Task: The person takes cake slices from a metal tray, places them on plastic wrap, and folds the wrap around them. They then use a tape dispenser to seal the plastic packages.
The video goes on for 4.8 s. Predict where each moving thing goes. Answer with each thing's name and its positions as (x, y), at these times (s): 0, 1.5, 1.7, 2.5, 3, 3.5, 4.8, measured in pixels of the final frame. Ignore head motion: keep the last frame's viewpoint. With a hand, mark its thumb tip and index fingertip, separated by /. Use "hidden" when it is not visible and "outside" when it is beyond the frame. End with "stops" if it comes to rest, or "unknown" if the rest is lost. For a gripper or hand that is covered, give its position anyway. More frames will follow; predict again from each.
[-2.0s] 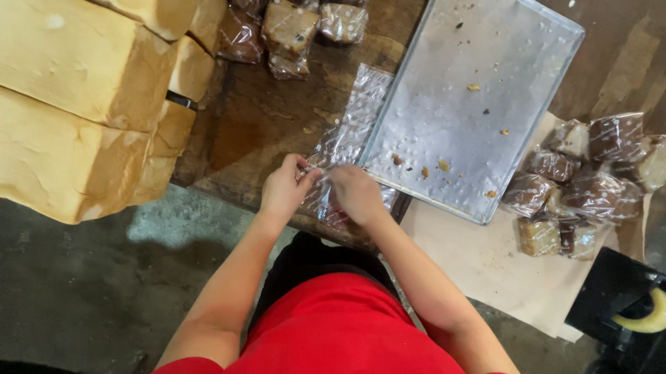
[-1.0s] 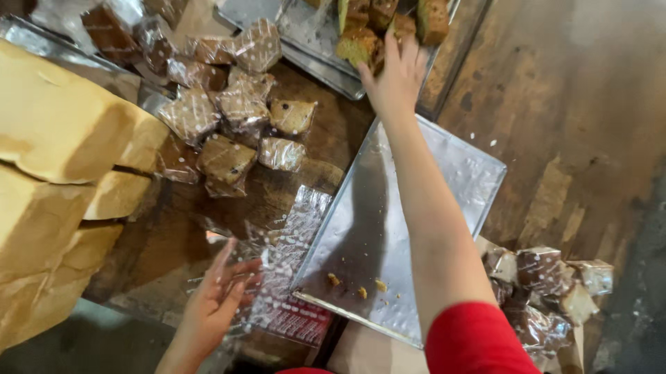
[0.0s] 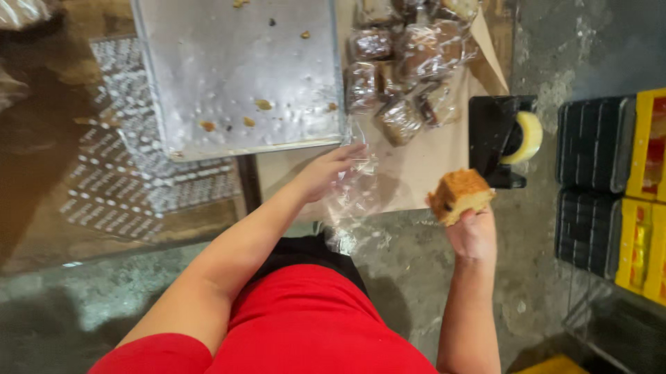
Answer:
golden cake slice: (460, 196) (346, 182) (346, 183) (344, 183) (342, 179) (332, 198) (321, 193)
clear printed plastic wrap sheet: (352, 189) (350, 192) (350, 187) (346, 174) (338, 176) (329, 195) (321, 189)
left hand: (354, 159)/(370, 141) (346, 226)/(344, 209) (342, 203)/(332, 168) (333, 174)/(322, 168) (304, 193)/(299, 185) (327, 202)/(328, 181) (337, 200)/(321, 173)
right hand: (467, 212)/(458, 174) (364, 230)/(357, 207) (362, 222)/(354, 211) (367, 179)/(367, 170) (346, 197)/(338, 166) (339, 201)/(334, 183) (344, 207)/(340, 190)

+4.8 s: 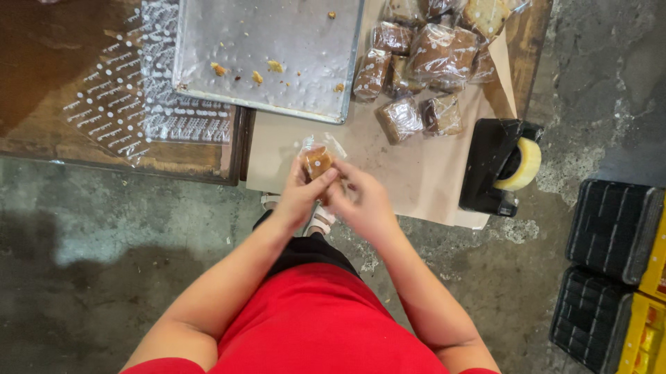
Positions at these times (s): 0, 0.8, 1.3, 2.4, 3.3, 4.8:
golden cake slice: (318, 168) (341, 162) (355, 158) (351, 160) (336, 163) (338, 157)
clear printed plastic wrap sheet: (319, 163) (346, 159) (360, 155) (353, 157) (334, 163) (338, 159)
left hand: (332, 178)/(324, 152) (327, 178)/(343, 165) (335, 193)/(347, 168) (331, 211)/(347, 173) (325, 178)/(314, 155) (332, 174)/(337, 156)
right hand: (336, 182)/(336, 166) (487, 206)/(493, 203) (505, 203)/(497, 202) (356, 177)/(373, 142) (342, 177)/(355, 131) (355, 176)/(355, 157)

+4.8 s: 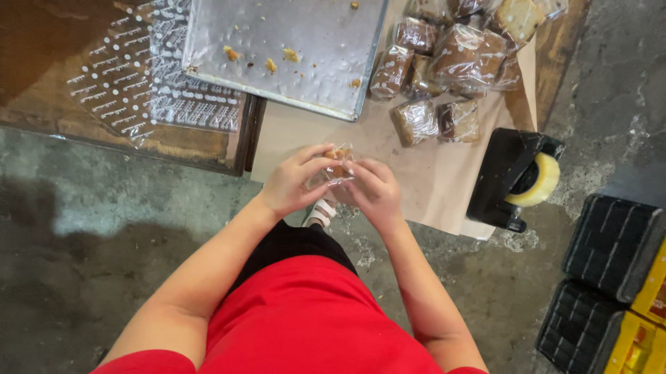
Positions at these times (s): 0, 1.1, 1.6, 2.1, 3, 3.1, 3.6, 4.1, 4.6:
golden cake slice: (336, 164) (344, 169) (348, 168) (345, 169) (347, 165) (345, 160) (349, 171) (333, 177) (346, 181)
clear printed plastic wrap sheet: (336, 166) (346, 170) (349, 169) (346, 169) (347, 163) (345, 156) (352, 171) (333, 178) (345, 184)
left hand: (329, 181)/(335, 164) (335, 182)/(350, 169) (332, 180)/(348, 170) (333, 179)/(347, 170) (338, 175)/(347, 152) (337, 164)/(340, 141) (339, 183)/(341, 157) (323, 189)/(317, 177) (326, 189)/(327, 179)
right hand: (352, 184)/(353, 166) (463, 198)/(468, 193) (523, 222)/(517, 219) (487, 226)/(478, 229) (349, 164)/(366, 146) (349, 154)/(360, 138) (386, 173)/(389, 160) (354, 177)/(355, 168) (362, 193)/(364, 190)

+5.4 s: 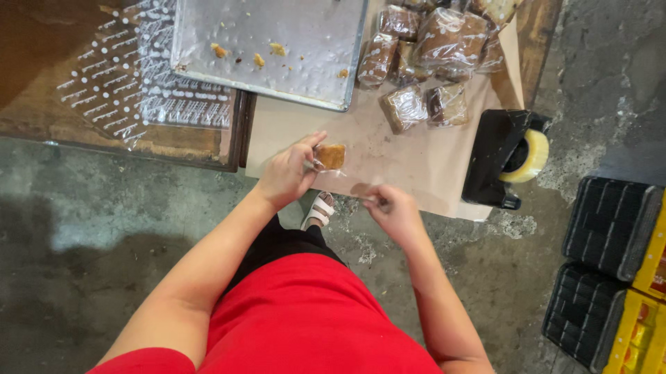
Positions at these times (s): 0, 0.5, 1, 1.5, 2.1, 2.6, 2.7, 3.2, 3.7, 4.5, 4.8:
golden cake slice: (329, 157) (331, 151) (334, 149) (333, 154) (336, 156) (344, 156) (345, 157) (346, 161) (345, 164) (329, 166) (332, 175)
clear printed plastic wrap sheet: (329, 159) (331, 152) (334, 150) (333, 155) (335, 158) (345, 157) (346, 157) (347, 161) (345, 164) (330, 166) (330, 173)
left hand: (314, 168)/(308, 157) (313, 167)/(313, 154) (318, 168)/(325, 146) (327, 163)/(331, 144) (320, 168)/(332, 155) (329, 166)/(337, 154) (330, 168)/(339, 155) (329, 170)/(338, 156) (331, 170)/(339, 157) (323, 179)/(331, 155) (317, 183)/(318, 155)
right hand: (367, 202)/(377, 202) (361, 171)/(365, 154) (341, 170)/(346, 154) (338, 161)/(349, 145) (336, 172)/(335, 157) (509, 193)/(510, 192) (505, 186)/(500, 187) (517, 205)/(514, 208) (472, 207)/(463, 214) (329, 168)/(348, 139) (327, 174)/(340, 153)

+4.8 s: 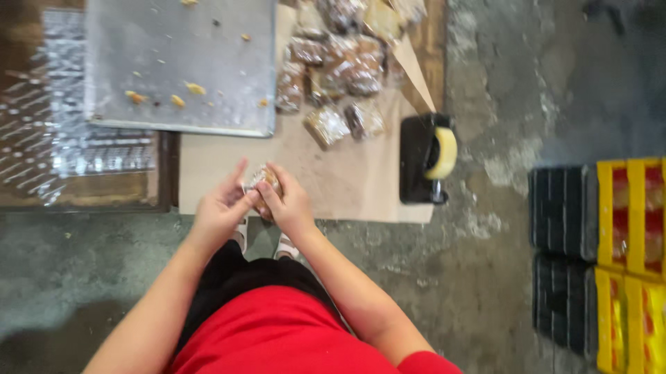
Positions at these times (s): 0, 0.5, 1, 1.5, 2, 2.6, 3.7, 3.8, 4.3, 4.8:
golden cake slice: (264, 185) (306, 29) (281, 31) stops
clear printed plastic wrap sheet: (262, 184) (306, 29) (281, 31) stops
clear printed plastic wrap sheet: (29, 140) (29, 140) (62, 125) (67, 125) (157, 190) (268, 180) (283, 171) stops
clear printed plastic wrap sheet: hidden hidden hidden hidden hidden (150, 213) (69, 174) stops
left hand: (255, 197)/(252, 171) (136, 197)/(122, 181) (65, 168)/(48, 150) (51, 147)/(42, 142) (130, 188)/(115, 180) (136, 170)/(129, 170) (215, 170)/(225, 150) (215, 162)/(218, 144) (118, 212)/(117, 202) (167, 185)/(172, 165)
right hand: (262, 185)/(272, 164) (311, 54)/(303, 22) (93, 154)/(89, 136) (94, 151)/(90, 146) (195, 168)/(184, 185) (309, 149)/(311, 153) (276, 101)/(270, 89) (217, 25)/(207, 10) outside (218, 27)/(228, 9)

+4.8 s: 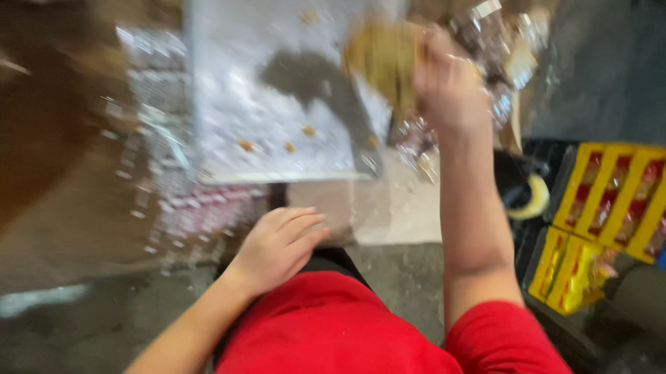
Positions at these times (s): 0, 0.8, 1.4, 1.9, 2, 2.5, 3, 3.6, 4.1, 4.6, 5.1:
cake slice with dark chips: (385, 57) (373, 212) (390, 202) (381, 215) (381, 214) (379, 227) (368, 221) (360, 233) (358, 243) (368, 238) (381, 216)
clear printed plastic wrap sheet: (364, 208) (370, 207) (374, 205) (371, 206) (367, 203) (380, 207) (373, 207) (356, 227) (354, 236) (359, 233) (383, 212)
left hand: (308, 241)/(321, 224) (347, 254)/(353, 240) (370, 212)/(371, 177) (347, 231)/(367, 196) (352, 258)/(362, 224) (359, 223)/(352, 223) (316, 210)/(307, 210) (350, 238)/(351, 217) (357, 252)/(354, 213) (373, 245)/(356, 211) (355, 236)/(372, 228)
right hand: (440, 97)/(425, 48) (381, 205)/(385, 176) (394, 218)/(392, 218) (381, 248)/(380, 240) (381, 249)/(383, 244) (407, 215)/(412, 205) (372, 233)/(377, 209) (372, 233)/(360, 214) (382, 238)/(396, 213) (374, 256)/(385, 230) (462, 230)/(458, 225)

